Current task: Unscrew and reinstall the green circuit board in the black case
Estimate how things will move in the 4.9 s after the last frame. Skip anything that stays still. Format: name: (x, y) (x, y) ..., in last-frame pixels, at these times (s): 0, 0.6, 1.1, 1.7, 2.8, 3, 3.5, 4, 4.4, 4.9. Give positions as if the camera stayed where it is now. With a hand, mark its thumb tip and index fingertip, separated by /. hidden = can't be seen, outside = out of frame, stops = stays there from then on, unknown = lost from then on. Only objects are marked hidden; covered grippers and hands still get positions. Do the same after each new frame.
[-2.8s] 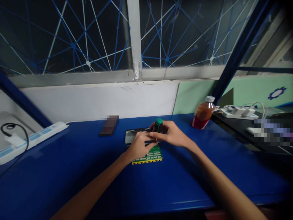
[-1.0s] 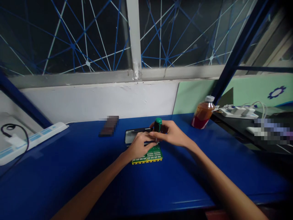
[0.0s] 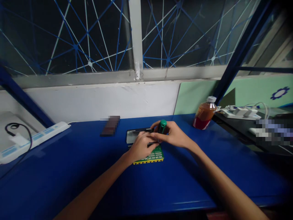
green and black screwdriver: (162, 130) (161, 130) (158, 129) (158, 128) (176, 113) (179, 113) (178, 113) (153, 133) stops
left hand: (158, 144)/(161, 143) (158, 144)/(162, 144) (157, 144)/(161, 144) (158, 143)/(161, 142) (154, 137)/(158, 137) (159, 137)/(163, 138) (157, 134)/(161, 133) (146, 151)/(150, 149) (146, 152)/(150, 152) (147, 167)/(152, 147)
right hand: (153, 135)/(152, 131) (153, 135)/(152, 129) (153, 136)/(151, 128) (153, 134)/(152, 128) (171, 111)/(171, 113) (173, 110)/(174, 113) (173, 110)/(174, 115) (146, 136)/(151, 138) (145, 138)/(152, 140) (145, 140)/(150, 141)

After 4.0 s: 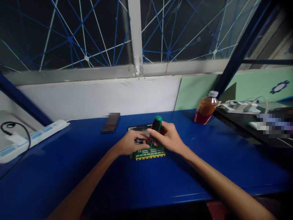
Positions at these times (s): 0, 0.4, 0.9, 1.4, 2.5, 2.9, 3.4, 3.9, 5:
green and black screwdriver: (155, 129) (154, 130) (154, 131) (154, 131) (152, 131) (151, 130) (150, 131) stops
left hand: (148, 146)/(151, 145) (148, 148)/(152, 147) (149, 162)/(154, 143) (150, 161)/(152, 144) (147, 157)/(148, 141) (149, 147)/(151, 144) stops
right hand: (148, 132)/(153, 134) (147, 134)/(154, 136) (147, 136)/(152, 137) (147, 137)/(152, 137) (148, 138)/(155, 136) (147, 137)/(154, 134) (146, 139)/(152, 136) (145, 140)/(152, 140) (144, 142)/(146, 140)

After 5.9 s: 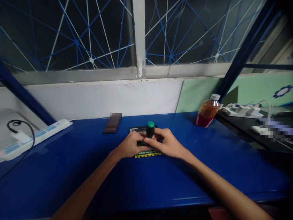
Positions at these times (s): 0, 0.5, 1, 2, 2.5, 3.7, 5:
green and black screwdriver: (150, 133) (153, 133) (152, 134) (154, 129) (154, 128) (177, 112) (137, 122)
left hand: (150, 147)/(151, 147) (151, 147)/(151, 149) (152, 147)/(150, 149) (147, 147)/(150, 145) (145, 149)/(150, 148) (157, 138)/(158, 140) (138, 140)/(140, 139)
right hand: (146, 140)/(150, 142) (146, 141)/(148, 142) (147, 143)/(150, 142) (150, 134)/(153, 137) (150, 134)/(153, 137) (173, 113)/(176, 120) (133, 126)/(139, 131)

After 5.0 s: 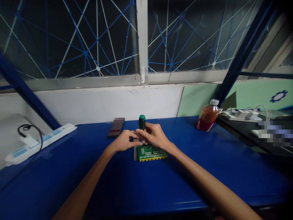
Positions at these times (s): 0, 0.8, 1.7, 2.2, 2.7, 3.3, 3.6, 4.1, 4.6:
green and black screwdriver: (142, 126) (141, 129) (142, 132) (142, 131) (142, 131) (144, 130) (148, 127) (146, 130) (146, 130)
right hand: (138, 130)/(144, 135) (137, 136)/(142, 136) (138, 137)/(143, 139) (138, 136)/(143, 139) (138, 137)/(143, 139) (139, 135)/(146, 138) (142, 131)/(147, 135) (141, 134)/(147, 138) (142, 133)/(148, 137)

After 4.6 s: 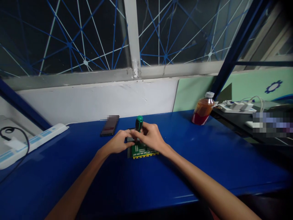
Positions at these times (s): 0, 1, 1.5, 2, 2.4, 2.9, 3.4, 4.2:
green and black screwdriver: (138, 127) (138, 127) (135, 126) (134, 127) (137, 127) (139, 124) (139, 124) (173, 111)
left hand: (135, 144)/(139, 142) (137, 141)/(138, 142) (137, 142)/(137, 142) (137, 141)/(138, 141) (135, 141)/(137, 142) (134, 144)/(138, 145) (135, 145)/(138, 144) (144, 136)/(148, 137)
right hand: (134, 131)/(140, 134) (134, 131)/(140, 135) (133, 133)/(139, 134) (133, 134)/(139, 136) (134, 132)/(140, 135) (135, 129)/(139, 131) (135, 129)/(139, 132) (169, 114)/(173, 119)

